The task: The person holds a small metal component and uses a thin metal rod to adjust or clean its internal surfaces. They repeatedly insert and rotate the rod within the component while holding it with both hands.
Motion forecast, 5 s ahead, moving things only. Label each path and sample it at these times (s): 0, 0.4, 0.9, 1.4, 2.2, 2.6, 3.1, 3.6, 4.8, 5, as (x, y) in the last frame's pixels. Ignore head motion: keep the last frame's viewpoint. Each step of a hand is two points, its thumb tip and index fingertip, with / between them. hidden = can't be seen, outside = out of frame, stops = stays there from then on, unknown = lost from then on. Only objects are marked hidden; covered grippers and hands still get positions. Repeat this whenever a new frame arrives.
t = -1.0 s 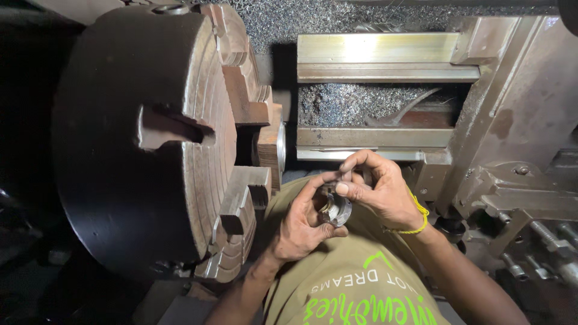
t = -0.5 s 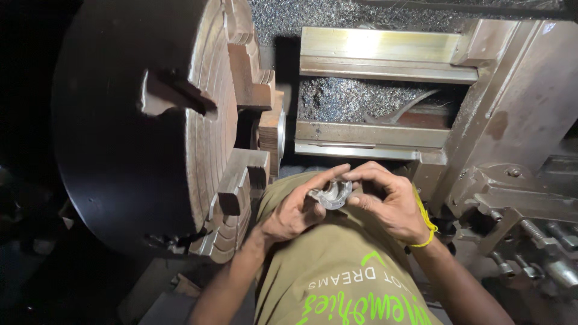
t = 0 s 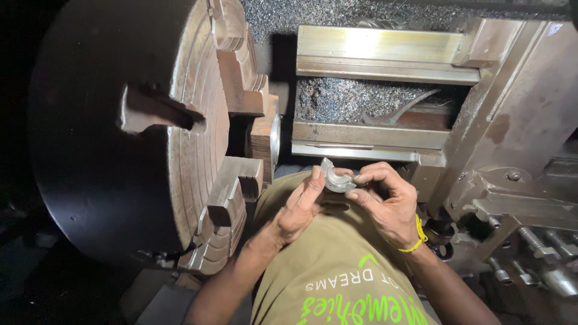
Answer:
small curved metal component: (337, 180) (337, 178) (335, 180) (335, 181) (322, 180) (321, 182) (326, 188) (323, 187) (334, 233) (334, 259)
short thin dark metal rod: (355, 179) (352, 178) (351, 183) (354, 187) (359, 180) (346, 187) (342, 190) (360, 176) (361, 235) (360, 250)
left hand: (316, 171)/(347, 176) (321, 174)/(342, 175) (319, 178)/(342, 168) (322, 199)/(344, 164) (331, 207)/(323, 159) (331, 209)/(322, 160) (335, 217)/(325, 164) (332, 212)/(324, 167) (346, 264)/(332, 200) (347, 292)/(335, 227)
right hand: (347, 195)/(357, 182) (349, 193)/(357, 181) (349, 197)/(356, 186) (352, 200)/(360, 187) (360, 185)/(364, 175) (352, 194)/(355, 185) (352, 200)/(350, 188) (363, 182)/(365, 175) (373, 245)/(369, 234) (364, 273)/(355, 259)

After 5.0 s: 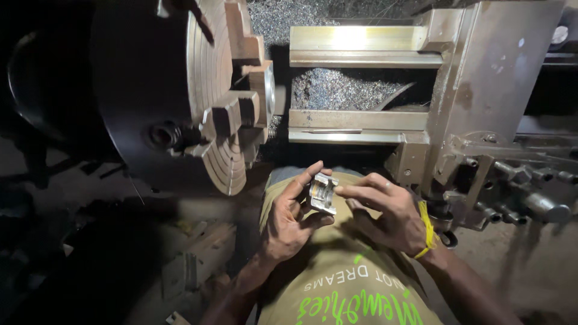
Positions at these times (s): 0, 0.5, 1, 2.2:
small curved metal component: (322, 193) (321, 221) (331, 228) (328, 144)
short thin dark metal rod: (346, 185) (347, 219) (342, 219) hidden
left hand: (336, 223)/(321, 164) (336, 252)/(319, 191) (342, 258)/(329, 198) (336, 177)/(323, 117)
right hand: (352, 211)/(340, 190) (353, 227)/(352, 219) (352, 228)/(359, 228) (362, 185)/(342, 157)

